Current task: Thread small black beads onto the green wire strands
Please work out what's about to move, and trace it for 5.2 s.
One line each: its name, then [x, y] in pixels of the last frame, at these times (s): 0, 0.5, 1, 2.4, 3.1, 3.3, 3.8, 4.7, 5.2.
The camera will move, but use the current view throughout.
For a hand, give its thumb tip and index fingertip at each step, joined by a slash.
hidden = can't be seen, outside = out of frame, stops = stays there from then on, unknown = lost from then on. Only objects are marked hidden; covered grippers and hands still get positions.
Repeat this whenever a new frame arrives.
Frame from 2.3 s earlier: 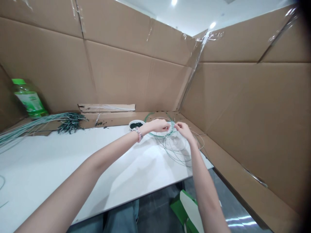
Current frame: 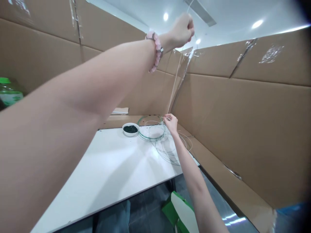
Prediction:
single green wire strand: [175, 81] [131, 81] [17, 83] [78, 204] [83, 214] [72, 228] [75, 214] [98, 197] outside
coiled bundle of green wires: [168, 139] [166, 141] [157, 143] stops
right hand: [164, 117]/[165, 115] [171, 128]/[172, 127] unknown

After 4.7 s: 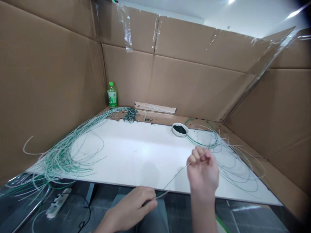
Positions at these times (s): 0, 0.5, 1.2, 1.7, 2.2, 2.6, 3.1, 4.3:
single green wire strand: [171, 180] [120, 100] [142, 162] [131, 173] [115, 180] [108, 182] [110, 185] [126, 172]
left hand: [157, 200]/[149, 213] [138, 135]/[136, 151] [117, 147]/[118, 163] [118, 183]/[120, 178] [158, 157]/[161, 161] [159, 165]/[161, 171] [160, 165]/[161, 171] [145, 140]/[145, 145]
right hand: [205, 149]/[208, 159] [190, 63]/[152, 55] [167, 152]/[160, 153] [174, 155]/[169, 169] [159, 162]/[151, 165] [150, 167]/[147, 175] [148, 170]/[145, 170] unknown

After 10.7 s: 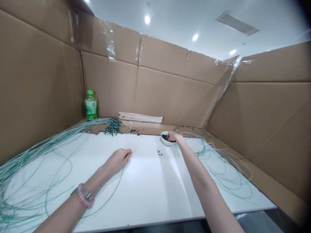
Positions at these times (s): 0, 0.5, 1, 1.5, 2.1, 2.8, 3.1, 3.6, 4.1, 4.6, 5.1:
pinch of small black beads: hidden [167, 136] [163, 147] stops
right hand: [165, 138]/[166, 136] [164, 135]/[165, 134] [161, 147]/[162, 146] [161, 150]/[161, 149] [161, 151]/[161, 150] [161, 149]/[161, 148] stops

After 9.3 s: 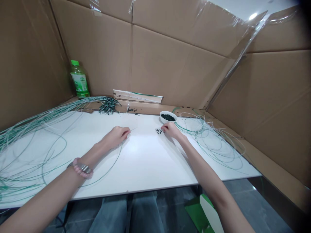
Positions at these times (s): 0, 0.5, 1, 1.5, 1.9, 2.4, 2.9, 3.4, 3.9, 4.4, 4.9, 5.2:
single green wire strand: [100, 180] [99, 179] [100, 179] [100, 178] [102, 179] [101, 187] [101, 184] [100, 169] [101, 173] [102, 176] [103, 179] [103, 180]
left hand: [128, 133]/[129, 136] [128, 133]/[128, 136] [128, 133]/[129, 136] [131, 132]/[131, 137] [135, 129]/[136, 133] [141, 133]/[141, 140] [142, 135]/[140, 144] [140, 140]/[139, 145] [138, 131]/[138, 132] [138, 132]/[137, 135] stops
right hand: [160, 129]/[160, 126] [161, 129]/[160, 130] [164, 129]/[159, 129] [169, 109]/[169, 108] [145, 121]/[142, 121] [138, 128]/[134, 131] [140, 127]/[139, 132] [144, 129]/[145, 136] [142, 131]/[139, 138] [141, 132]/[137, 138] [140, 134]/[143, 136] [139, 134]/[142, 136]

